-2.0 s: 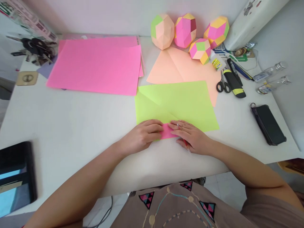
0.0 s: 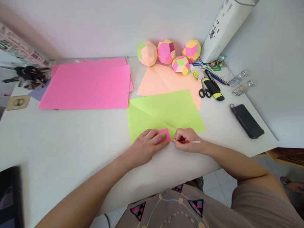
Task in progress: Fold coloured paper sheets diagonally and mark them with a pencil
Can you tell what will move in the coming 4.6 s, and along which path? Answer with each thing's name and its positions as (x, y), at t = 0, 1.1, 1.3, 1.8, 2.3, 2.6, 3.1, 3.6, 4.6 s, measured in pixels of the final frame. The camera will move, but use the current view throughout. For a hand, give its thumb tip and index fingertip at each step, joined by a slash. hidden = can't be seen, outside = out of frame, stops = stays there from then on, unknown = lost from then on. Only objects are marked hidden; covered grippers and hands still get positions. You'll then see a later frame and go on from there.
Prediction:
small pink paper piece: (163, 136) (162, 138) (162, 138) (160, 137) (164, 144) (180, 174) (178, 171) (180, 176) (168, 137)
lime green paper sheet: (164, 114) (164, 114) (164, 114) (167, 117) (167, 117) (167, 122) (166, 122) (171, 116) (187, 97)
red pencil: (187, 142) (208, 112) (207, 113) (199, 114) (198, 115) (199, 114) (198, 115) (205, 113) (186, 140)
left hand: (155, 144)/(168, 141) (156, 137)/(153, 130) (157, 139)/(153, 131) (155, 137)/(155, 131) (158, 145)/(159, 145) (171, 167)/(175, 169) (168, 165)/(174, 166) (170, 170)/(174, 172) (159, 143)/(160, 132)
right hand: (175, 141)/(180, 142) (200, 105)/(196, 109) (201, 104)/(199, 105) (193, 113)/(196, 105) (192, 117)/(196, 106) (193, 116)/(196, 106) (194, 116)/(196, 106) (200, 112)/(202, 111) (172, 140)/(172, 140)

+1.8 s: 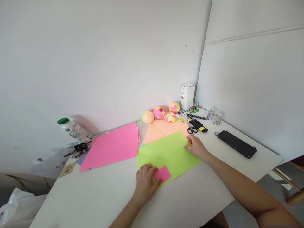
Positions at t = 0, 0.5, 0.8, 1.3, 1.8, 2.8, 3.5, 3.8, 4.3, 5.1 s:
small pink paper piece: (162, 175) (163, 178) (182, 205) (181, 203) (181, 205) (169, 170) (176, 152) (181, 141) (186, 139) (185, 142)
lime green paper sheet: (168, 156) (167, 156) (168, 160) (167, 160) (169, 154) (173, 135) stops
large pink paper sheet: (112, 148) (112, 148) (112, 148) (112, 148) (112, 148) (112, 148) (120, 155) (157, 176) (179, 190) (167, 192)
red pencil: (190, 146) (190, 147) (190, 146) (190, 147) (193, 144) (181, 170) (186, 157) (190, 150) (194, 143) (190, 157)
left hand: (159, 177)/(158, 170) (160, 181)/(161, 182) (175, 205)/(179, 204) (172, 202)/(177, 202) (173, 206)/(176, 207) (161, 181)/(160, 170) (149, 174)/(141, 161) (179, 216)/(176, 184) (178, 219)/(185, 203) (171, 226)/(172, 209)
right hand: (186, 147)/(186, 139) (186, 150)/(185, 140) (186, 149)/(186, 140) (187, 149)/(185, 141) (189, 144)/(190, 143) (169, 173)/(171, 175) (175, 155)/(178, 159) (179, 146)/(181, 150) (184, 141)/(192, 146) (179, 153)/(179, 154)

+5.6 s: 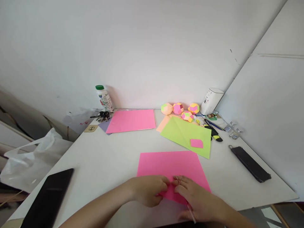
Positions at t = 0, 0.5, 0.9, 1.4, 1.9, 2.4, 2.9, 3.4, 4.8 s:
large pink paper sheet: (172, 172) (174, 175) (180, 172) (180, 171) (173, 166) (173, 166) (178, 163) (193, 170) (185, 172)
red pencil: (189, 206) (194, 210) (202, 195) (185, 159) (184, 158) (183, 164) (184, 164) (234, 151) (177, 161)
left hand: (159, 198)/(161, 201) (151, 193)/(159, 189) (151, 163)/(155, 159) (152, 163)/(159, 156) (164, 184)/(166, 169) (163, 189)/(167, 170) (160, 183)/(167, 169) (162, 180)/(170, 167) (161, 179)/(169, 166)
right hand: (178, 222)/(172, 194) (178, 201)/(174, 196) (187, 187)/(194, 194) (177, 160)/(181, 161) (179, 156)/(177, 150) (183, 161)/(177, 154) (181, 159)/(178, 156) (227, 150)/(233, 145) (173, 159)/(174, 157)

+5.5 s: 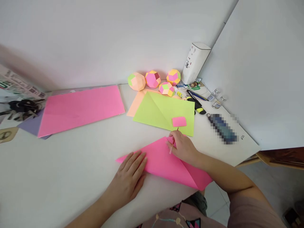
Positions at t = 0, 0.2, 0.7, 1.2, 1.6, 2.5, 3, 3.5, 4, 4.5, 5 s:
large pink paper sheet: (167, 163) (167, 163) (163, 160) (160, 158) stops
red pencil: (173, 142) (172, 144) (168, 152) (168, 157) (170, 152) stops
left hand: (142, 173)/(150, 158) (144, 172)/(152, 157) (144, 172)/(149, 158) (144, 172)/(147, 156) (146, 171)/(148, 156) (146, 172)/(145, 156) (146, 172)/(145, 156) (146, 172)/(145, 156) (145, 172)/(143, 156) (146, 172)/(140, 155) (145, 173)/(140, 155)
right hand: (168, 141)/(170, 138) (169, 143)/(169, 141) (162, 146)/(157, 144) (164, 157)/(152, 150) (165, 152)/(155, 146) (165, 153)/(156, 148) stops

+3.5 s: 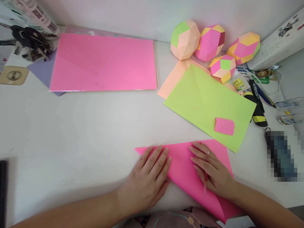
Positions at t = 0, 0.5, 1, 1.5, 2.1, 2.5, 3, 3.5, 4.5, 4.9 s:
left hand: (169, 181)/(172, 160) (168, 180)/(169, 160) (169, 180)/(166, 156) (168, 182)/(166, 156) (168, 182)/(166, 155) (168, 182)/(166, 155) (168, 182)/(166, 155) (167, 181)/(162, 152) (167, 179)/(165, 155) (160, 178)/(165, 156)
right hand: (197, 166)/(190, 159) (197, 166)/(190, 161) (197, 166)/(190, 160) (197, 164)/(189, 159) (197, 164)/(189, 159) (197, 164)/(189, 159) (197, 163)/(190, 160) (197, 163)/(190, 160) (202, 166)/(194, 162) (204, 165)/(196, 161)

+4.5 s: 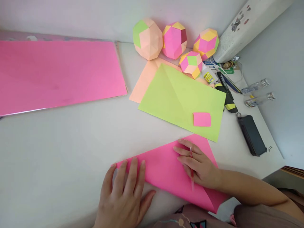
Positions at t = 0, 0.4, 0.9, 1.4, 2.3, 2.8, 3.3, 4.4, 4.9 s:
red pencil: (192, 170) (193, 169) (193, 171) (193, 171) (193, 168) (192, 166) (192, 167) (186, 167) (183, 166)
left hand: (153, 186)/(146, 161) (147, 185)/(146, 162) (147, 184)/(148, 162) (147, 184)/(149, 162) (154, 186)/(147, 161) (154, 187)/(146, 161) (154, 187)/(144, 160) outside/(174, 185) (190, 219)/(201, 203)

